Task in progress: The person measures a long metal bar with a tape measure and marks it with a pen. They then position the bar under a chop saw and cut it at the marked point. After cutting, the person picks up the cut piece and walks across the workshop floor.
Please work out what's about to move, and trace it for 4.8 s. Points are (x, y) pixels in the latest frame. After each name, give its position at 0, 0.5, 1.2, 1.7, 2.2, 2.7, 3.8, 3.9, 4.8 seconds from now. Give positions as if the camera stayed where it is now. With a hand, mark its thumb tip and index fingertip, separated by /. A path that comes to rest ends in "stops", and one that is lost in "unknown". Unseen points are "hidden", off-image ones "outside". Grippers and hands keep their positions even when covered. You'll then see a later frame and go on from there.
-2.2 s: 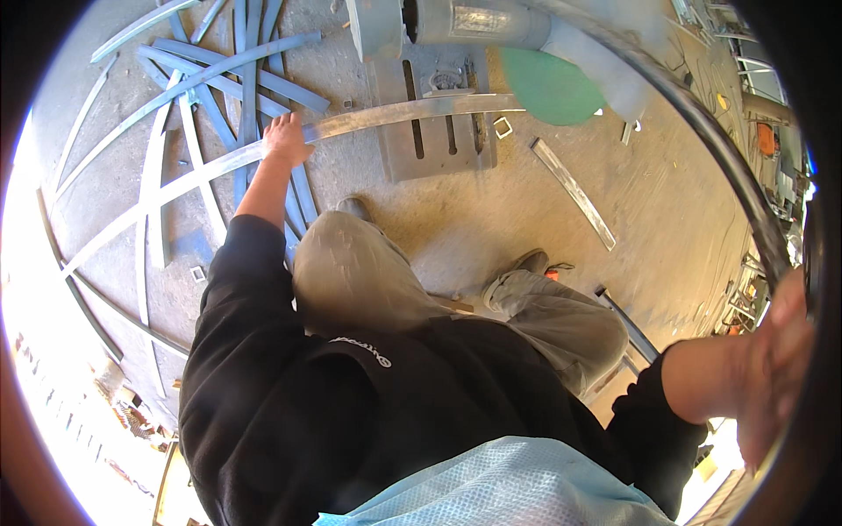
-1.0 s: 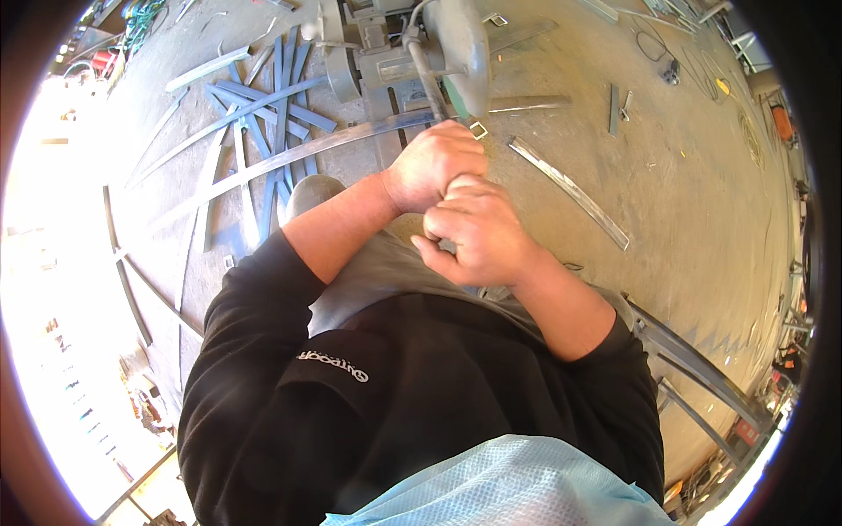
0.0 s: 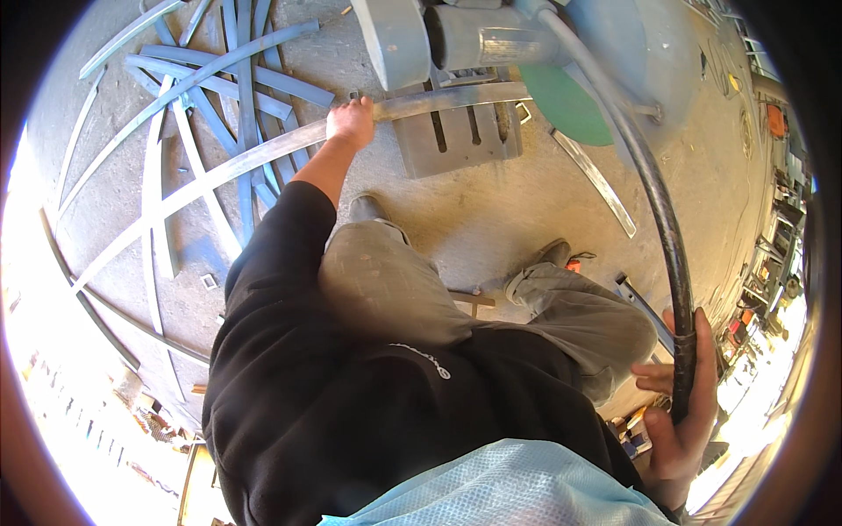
grey chop saw with long handle: (543, 18) (560, 29) (564, 41) (548, 22) (572, 48) (569, 52) (561, 56) (552, 41) (536, 59)
left hand: (365, 121)/(363, 108) (359, 124)/(358, 112) (309, 138)/(305, 131) (361, 123)/(357, 113) (335, 128)/(331, 121) (333, 127)/(327, 120) (354, 123)/(350, 112) (354, 126)/(349, 114) (348, 128)/(341, 102)
right hand: (651, 413)/(702, 314) (670, 404)/(716, 315) (649, 420)/(707, 327) (664, 414)/(712, 316) (660, 414)/(702, 327) (649, 422)/(698, 328) (630, 406)/(674, 333) (631, 407)/(675, 332) (577, 361)/(606, 308)

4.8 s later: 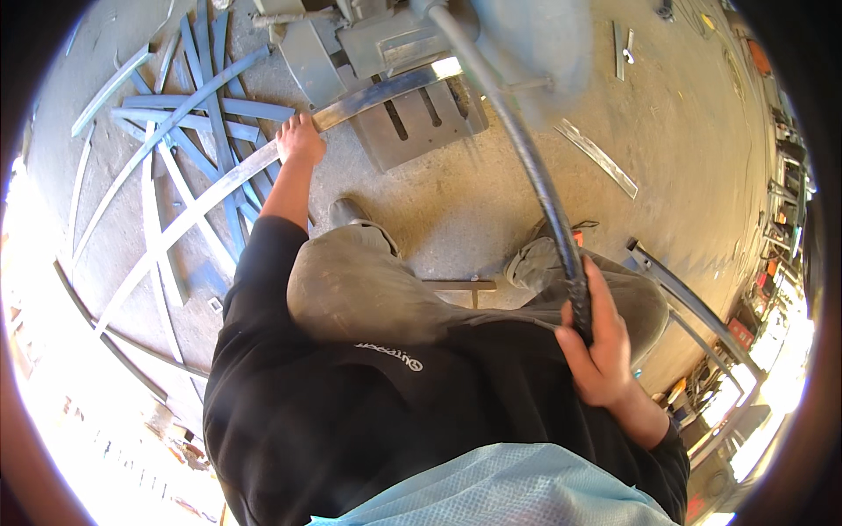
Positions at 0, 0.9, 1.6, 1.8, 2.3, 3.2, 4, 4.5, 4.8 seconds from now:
grey chop saw with long handle: (434, 16) (422, 46) (441, 17) (434, 10) (429, 14) (420, 36) (421, 45) stops
left hand: (316, 138)/(305, 115) (312, 157)/(299, 129) (332, 124)/(327, 116) (330, 123)/(324, 116) (326, 126)/(320, 119) (325, 122)/(319, 111) (329, 122)/(322, 108) stops
right hand: (565, 329)/(589, 262) (487, 295)/(508, 264) (570, 338)/(581, 318) (572, 340)/(583, 320) (549, 335)/(556, 311) (509, 301)/(522, 284) (506, 295)/(517, 273) (503, 292)/(514, 279) (502, 293)/(511, 277)

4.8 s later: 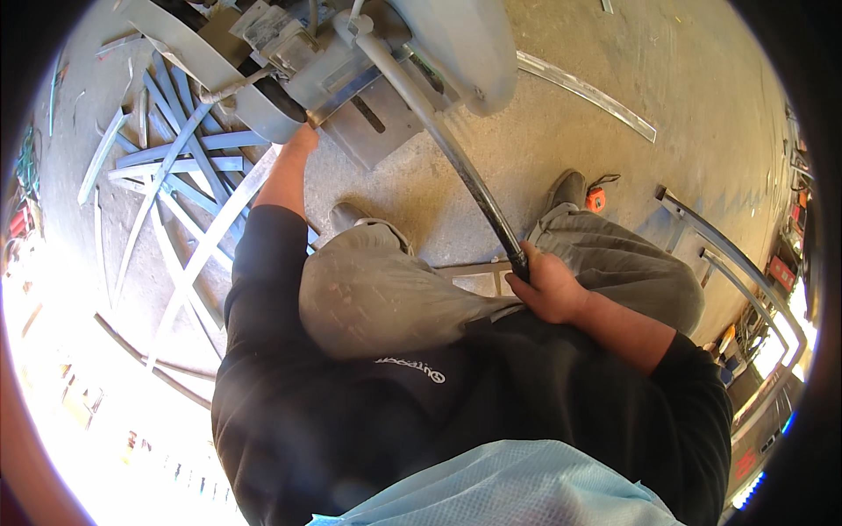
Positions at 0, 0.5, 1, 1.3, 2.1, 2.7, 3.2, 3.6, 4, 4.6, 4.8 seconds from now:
long silver metal bar: (247, 188) (246, 189) (248, 189) (249, 188) (248, 187) (251, 185) (240, 199) (240, 202) (251, 185) (242, 197) (205, 271)
grey chop saw with long handle: (360, 37) (375, 49) (369, 44) (370, 45) (373, 48) (381, 55) (414, 69) (397, 48) (368, 30) (365, 24) (350, 19)
left hand: (309, 130)/(301, 113) (306, 129)/(301, 117) (309, 129)/(301, 111) (310, 131)/(302, 110) (309, 127)/(300, 111) (327, 164)/(294, 131) (324, 163)/(299, 123) (324, 164)/(300, 121) (326, 166)/(297, 121) (325, 150)/(294, 121) (245, 127)/(232, 130)
right hand: (510, 277)/(520, 258) (506, 269)/(515, 248) (507, 271)/(517, 247) (506, 273)/(515, 249) (504, 264)/(512, 242) (505, 261)/(515, 245) (513, 254)/(522, 237) (511, 246)/(522, 236) (508, 244)/(515, 233) (507, 258)/(526, 240) (512, 273)/(543, 242)

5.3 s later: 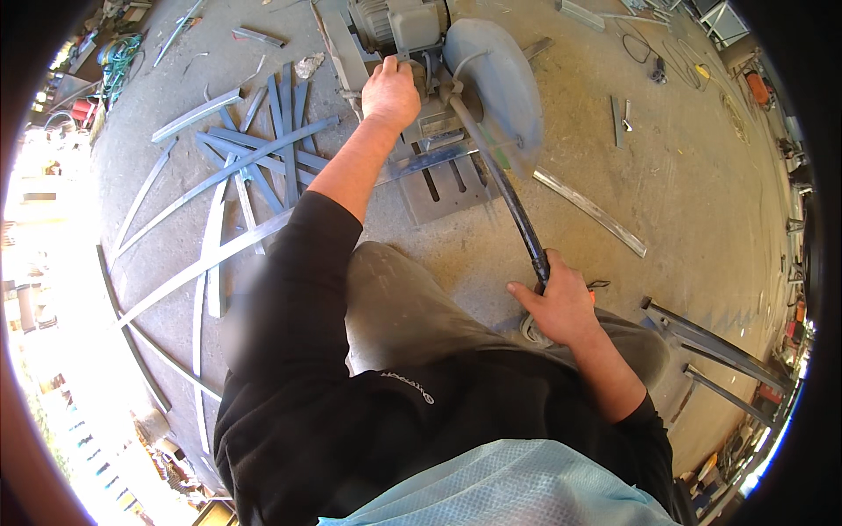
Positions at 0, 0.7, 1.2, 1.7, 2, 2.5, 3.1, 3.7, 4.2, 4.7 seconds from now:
grey chop saw with long handle: (451, 95) (452, 87) (448, 99) (446, 97) (444, 94) (443, 93) (451, 98) (457, 115) (452, 121) (452, 122)
left hand: (411, 90)/(405, 70) (416, 90)/(415, 47) (377, 201)/(378, 159) (353, 225)/(355, 215) (346, 213)/(336, 186) (333, 234)/(326, 197) (373, 222)/(369, 184) unknown
right hand: (516, 288)/(541, 269) (514, 276)/(546, 251) (515, 278)/(547, 259) (519, 281)/(551, 262) (521, 284)/(549, 263) (522, 287)/(548, 260) (522, 293)/(548, 264) (508, 315)/(529, 288) (500, 320)/(519, 290) (499, 321)/(516, 290)

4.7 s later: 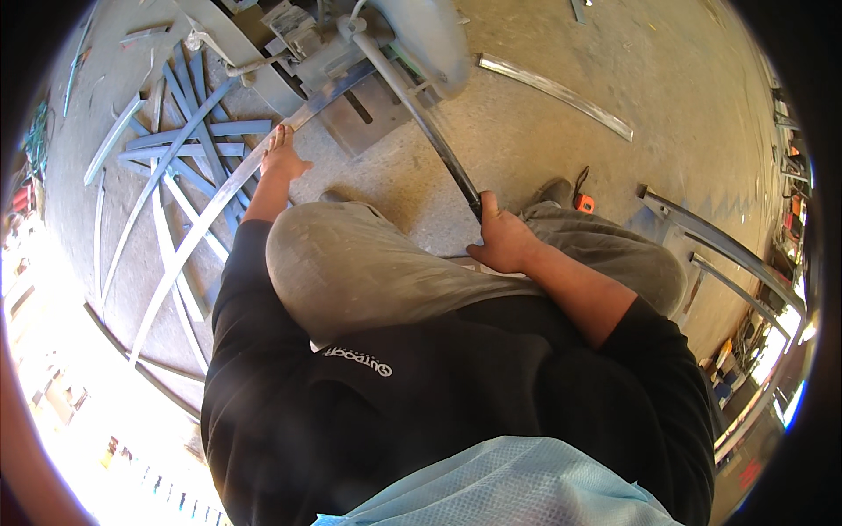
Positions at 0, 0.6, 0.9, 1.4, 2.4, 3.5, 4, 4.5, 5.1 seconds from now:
right hand: (473, 247)/(486, 207) (480, 244)/(491, 203) (494, 232)/(492, 201) (492, 230)/(490, 204) stops

